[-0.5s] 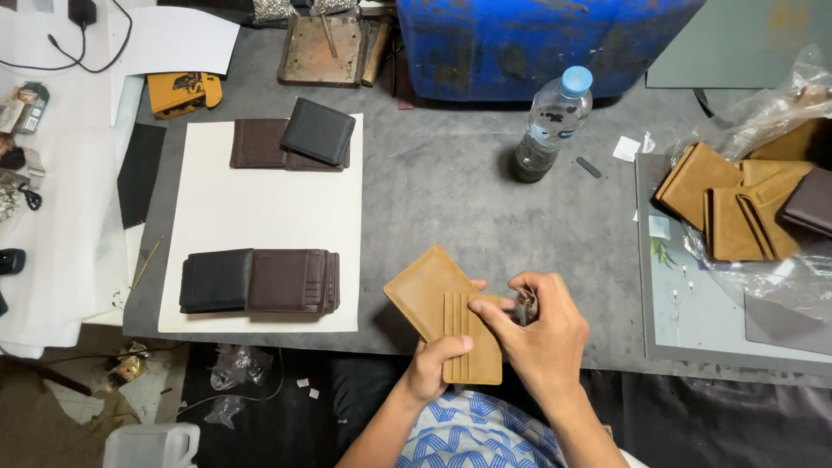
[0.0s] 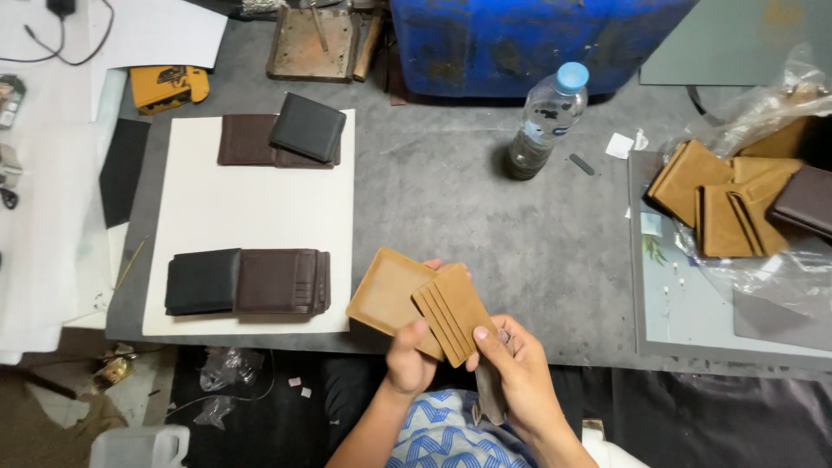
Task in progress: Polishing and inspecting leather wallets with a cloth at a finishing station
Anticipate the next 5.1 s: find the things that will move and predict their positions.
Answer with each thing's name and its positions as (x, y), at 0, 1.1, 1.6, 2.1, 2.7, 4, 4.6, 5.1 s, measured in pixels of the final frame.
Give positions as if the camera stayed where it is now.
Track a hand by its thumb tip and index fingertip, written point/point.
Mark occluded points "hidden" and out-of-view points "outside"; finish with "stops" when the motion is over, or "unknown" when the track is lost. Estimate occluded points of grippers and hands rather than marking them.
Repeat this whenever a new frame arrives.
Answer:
tan leather wallet: (394, 299) (401, 294) (427, 306) (433, 306) (448, 290) (442, 311) (418, 295) (371, 317)
tan card-slot insert: (455, 313) (441, 331) (443, 347) (433, 291) (420, 267) hidden hidden hidden
grey-brown polishing cloth: (490, 387) (478, 388) (493, 347) (511, 299) hidden hidden hidden (430, 321)
left hand: (423, 323)/(441, 272) (388, 310)/(446, 278) (419, 318)/(473, 294) (373, 278)/(450, 245) (381, 274)/(463, 247) (392, 292)/(419, 257) (373, 290)/(419, 251) (286, 314)/(321, 297)
right hand: (478, 329)/(474, 342) (467, 339)/(458, 357) (457, 342)/(467, 352) (537, 296)/(527, 276) (415, 415)/(421, 323) (447, 387)/(422, 368) (391, 348)/(393, 281) (401, 323)/(403, 318)

